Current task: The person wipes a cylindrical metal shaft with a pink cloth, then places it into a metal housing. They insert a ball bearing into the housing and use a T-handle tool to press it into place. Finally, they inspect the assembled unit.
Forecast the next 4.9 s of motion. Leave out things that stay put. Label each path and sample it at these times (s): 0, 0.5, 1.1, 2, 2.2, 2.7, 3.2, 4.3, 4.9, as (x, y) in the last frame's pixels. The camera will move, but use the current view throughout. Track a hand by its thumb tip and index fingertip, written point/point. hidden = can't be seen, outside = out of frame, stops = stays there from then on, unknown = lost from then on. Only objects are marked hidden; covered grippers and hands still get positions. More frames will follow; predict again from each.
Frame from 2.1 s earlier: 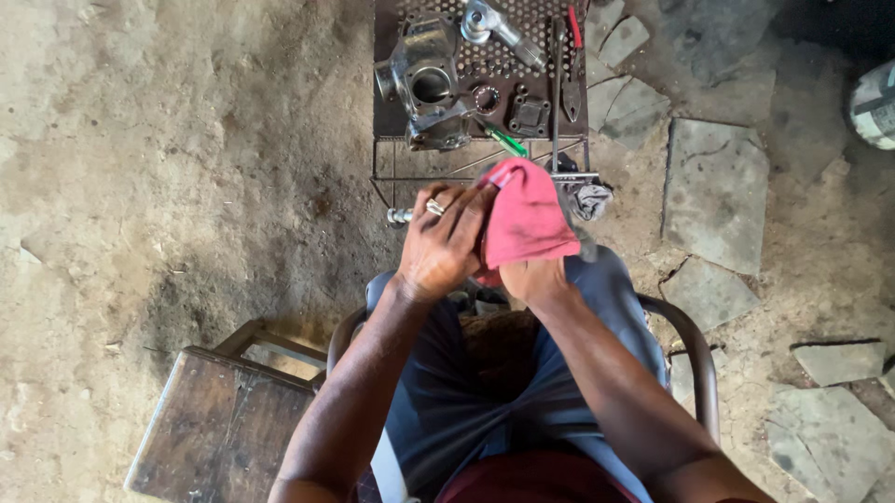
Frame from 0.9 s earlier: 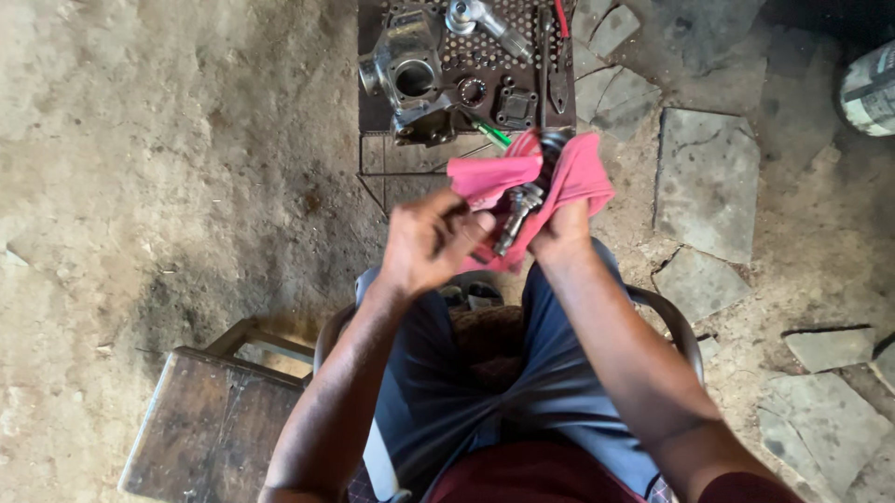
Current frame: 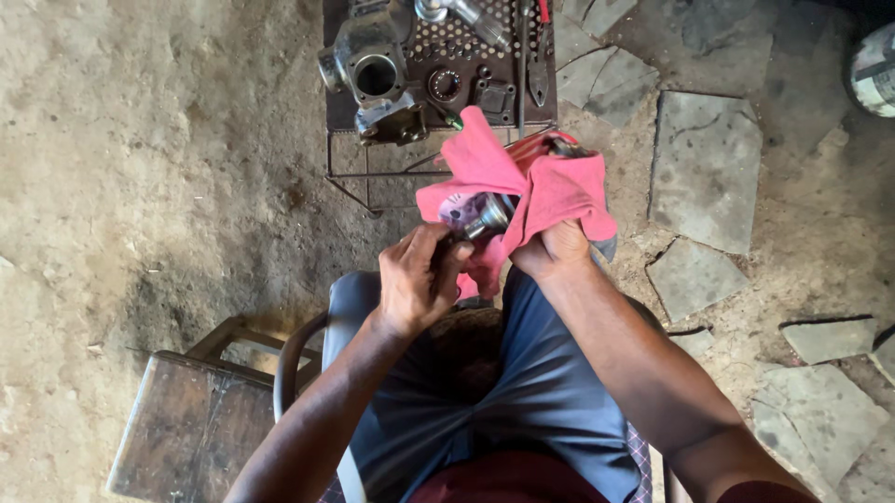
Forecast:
steel worm shaft: (506, 205) (504, 208) (515, 194) (484, 199) (505, 221) (466, 179) (422, 204) (455, 220) (449, 213)
pink and grey cloth: (531, 193) (527, 205) (523, 217) (523, 218) (520, 230) (502, 236) (481, 261) (501, 244) (492, 246)
left hand: (466, 243)/(451, 233) (444, 220)/(457, 255) (439, 234)/(443, 233) (441, 227)/(450, 264) (453, 237)/(466, 271) (466, 271)/(474, 273) (432, 211)/(433, 203) (455, 247)/(458, 206) (460, 237)/(450, 210)
right hand: (553, 171)/(513, 155) (552, 180)/(507, 169) (537, 190)/(507, 154) (526, 177)/(493, 171) (517, 203)/(493, 198) (470, 220)/(453, 189) (440, 262)/(430, 224) (462, 234)/(463, 195) (475, 231)/(472, 208)

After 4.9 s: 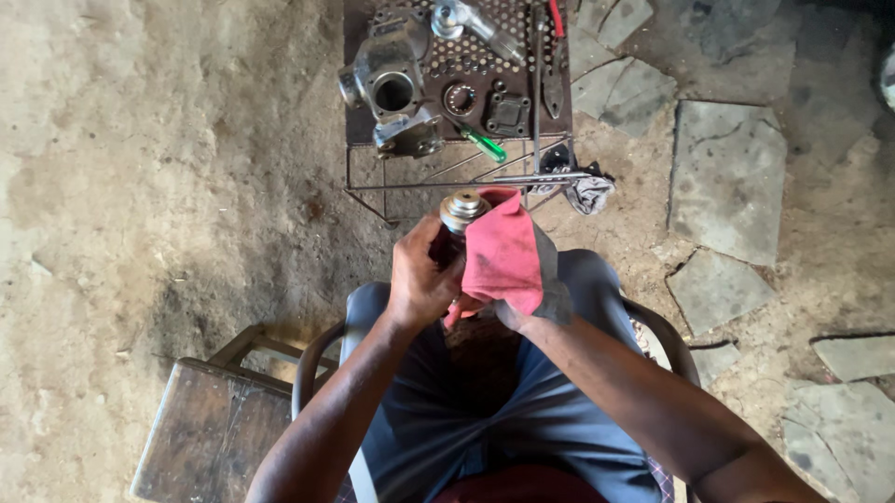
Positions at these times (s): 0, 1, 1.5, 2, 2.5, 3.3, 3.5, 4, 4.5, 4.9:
steel worm shaft: (461, 224) (479, 247) (430, 219) (417, 213) (426, 220) (430, 223) (448, 237) (447, 253) (460, 272) (444, 253)
pink and grey cloth: (506, 256) (522, 243) (520, 240) (479, 271) (482, 294) (527, 215) (507, 223) (508, 236) (499, 243) (495, 247)
left hand: (473, 247)/(463, 220) (490, 273)/(470, 195) (443, 225)/(445, 199) (415, 205)/(416, 186) (413, 224)/(439, 175) (459, 239)/(448, 198) (467, 268)/(478, 224) (472, 281)/(478, 246) (476, 284)/(478, 254) (471, 272)/(469, 236)
right hand: (489, 241)/(486, 218) (494, 246)/(491, 217) (482, 235)/(476, 197) (448, 276)/(435, 250) (463, 298)/(447, 273) (484, 229)/(471, 205) (469, 256)/(454, 230) (473, 286)/(456, 259) (469, 305)/(453, 278) (453, 258)/(451, 229)

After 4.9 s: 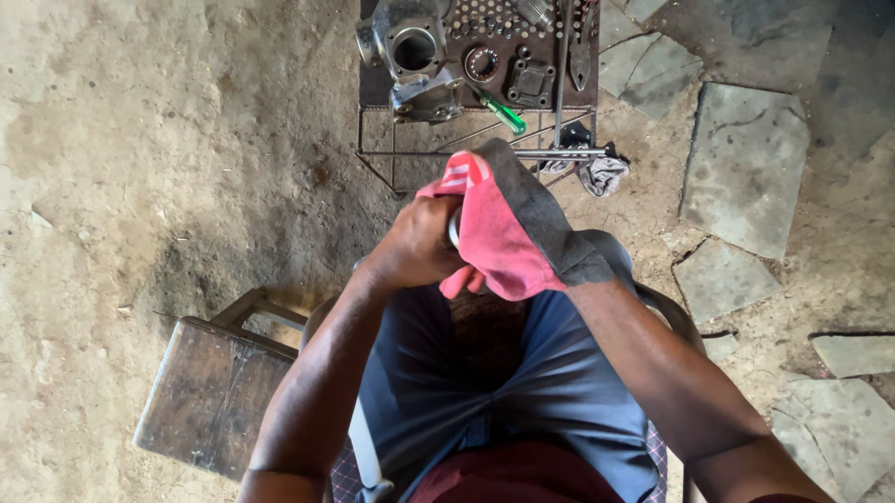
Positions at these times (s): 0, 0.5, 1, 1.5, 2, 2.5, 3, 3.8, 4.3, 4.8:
steel worm shaft: (454, 231) (447, 216) (447, 216) (445, 211) (428, 225) (448, 214) (442, 207) (460, 224) (431, 215) (438, 215)
left hand: (482, 252)/(481, 214) (473, 234)/(464, 191) (469, 228)/(456, 192) (450, 221)/(446, 189) (460, 217)/(458, 208) (463, 206)/(447, 184) (454, 208)/(444, 181) (477, 241)/(465, 201) (443, 218)/(449, 191) (462, 213)/(461, 197)
right hand: (465, 235)/(463, 206) (475, 234)/(476, 203) (470, 241)/(474, 213) (467, 242)/(482, 210) (465, 254)/(482, 224) (490, 210)/(475, 203) (467, 227)/(453, 214) (472, 267)/(472, 248) (476, 238)/(482, 216) (470, 255)/(480, 199)

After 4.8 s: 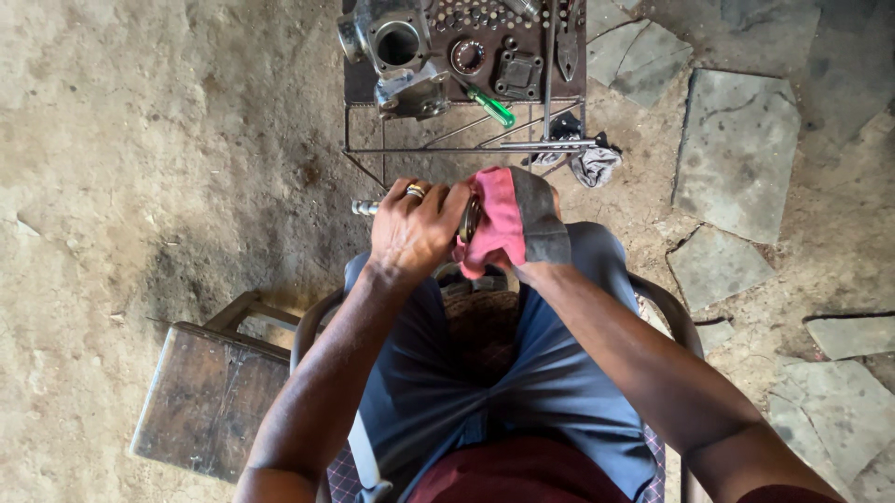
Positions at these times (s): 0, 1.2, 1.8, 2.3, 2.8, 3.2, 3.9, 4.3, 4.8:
steel worm shaft: (434, 212) (426, 206) (420, 197) (415, 197) (420, 195) (415, 200) (391, 189) (390, 190) (379, 206)
pink and grey cloth: (506, 221) (521, 210) (478, 254) (481, 268) (471, 256) (481, 273) (497, 231) (468, 265) (470, 302)
left hand: (458, 210)/(456, 194) (448, 187)/(452, 160) (430, 172)/(429, 159) (405, 159)/(428, 167) (413, 155)/(428, 169) (428, 183)/(427, 164) (383, 152)/(381, 154) (390, 157)/(391, 165) (390, 190)/(388, 174)
right hand: (467, 252)/(476, 195) (496, 191)/(478, 200) (469, 237)/(461, 245) (447, 259)/(439, 270) (451, 257)/(453, 253) (447, 274)/(428, 252) (496, 206)/(480, 198) (454, 293)/(450, 258) (444, 332)/(428, 314)

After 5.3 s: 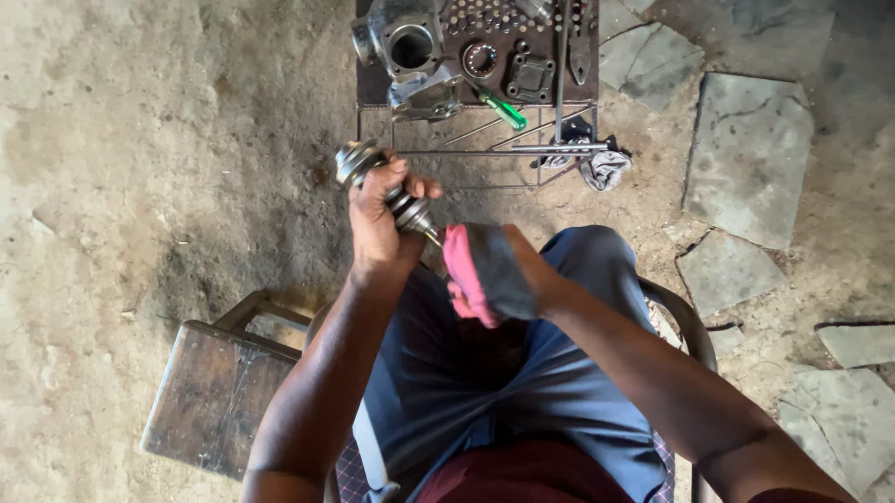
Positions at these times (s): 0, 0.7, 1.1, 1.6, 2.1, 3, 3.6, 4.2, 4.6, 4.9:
steel worm shaft: (390, 193) (384, 192) (390, 195) (398, 196) (416, 211) (358, 175) (363, 178) (393, 191) (431, 101) (549, 52)
pink and grey cloth: (484, 272) (503, 243) (486, 261) (487, 256) (484, 266) (569, 342) (487, 317) (506, 343) stops
left hand: (395, 166)/(392, 158) (380, 163)/(380, 152) (391, 167)/(388, 165) (401, 169)/(397, 157) (426, 186)/(425, 172) (348, 139)/(353, 144) (363, 145)/(363, 149) (350, 156)/(392, 159) (435, 93)/(422, 51) (398, 63)/(338, 41)
right hand: (463, 285)/(454, 263) (470, 240)/(466, 219) (466, 247)/(460, 233) (481, 231)/(460, 231) (473, 254)/(452, 245) (528, 287)/(526, 237) (492, 350)/(495, 344) (500, 162)/(497, 162) (442, 170)/(452, 77) (528, 63)/(529, 58)

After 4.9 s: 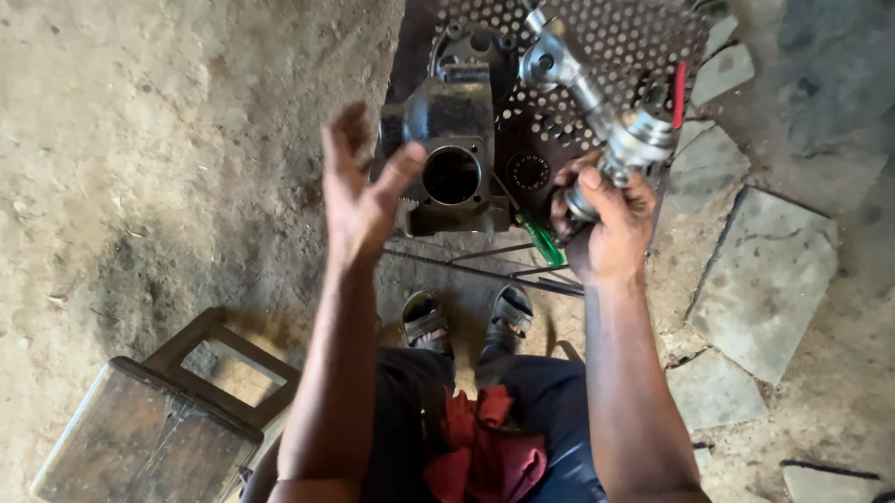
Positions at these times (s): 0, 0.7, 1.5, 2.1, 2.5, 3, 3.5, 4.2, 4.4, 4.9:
steel worm shaft: (613, 170) (593, 132) (597, 123) (587, 128) (522, 113) (443, 133) (430, 148) (438, 167) (438, 169) (447, 171)
cast metal housing: (449, 154) (431, 137) (438, 163) (438, 168) (439, 171) (443, 170) (443, 170) (445, 155) (445, 155) (453, 169)
left hand: (431, 149)/(356, 91) (406, 161)/(383, 83) (420, 183)/(381, 110) (411, 141)/(385, 119) (421, 138)/(388, 116) (470, 150)/(425, 86) (452, 165)/(417, 120) (461, 193)/(433, 141) (459, 192)/(432, 143) (468, 201)/(443, 145)
right hand: (585, 177)/(586, 168) (580, 133)/(579, 128) (582, 128)/(580, 122) (572, 136)/(565, 126) (526, 125)/(504, 103) (439, 181)/(432, 143) (517, 174)/(504, 176) (438, 273)/(437, 299) (450, 229)/(429, 236) (477, 209)/(454, 201)

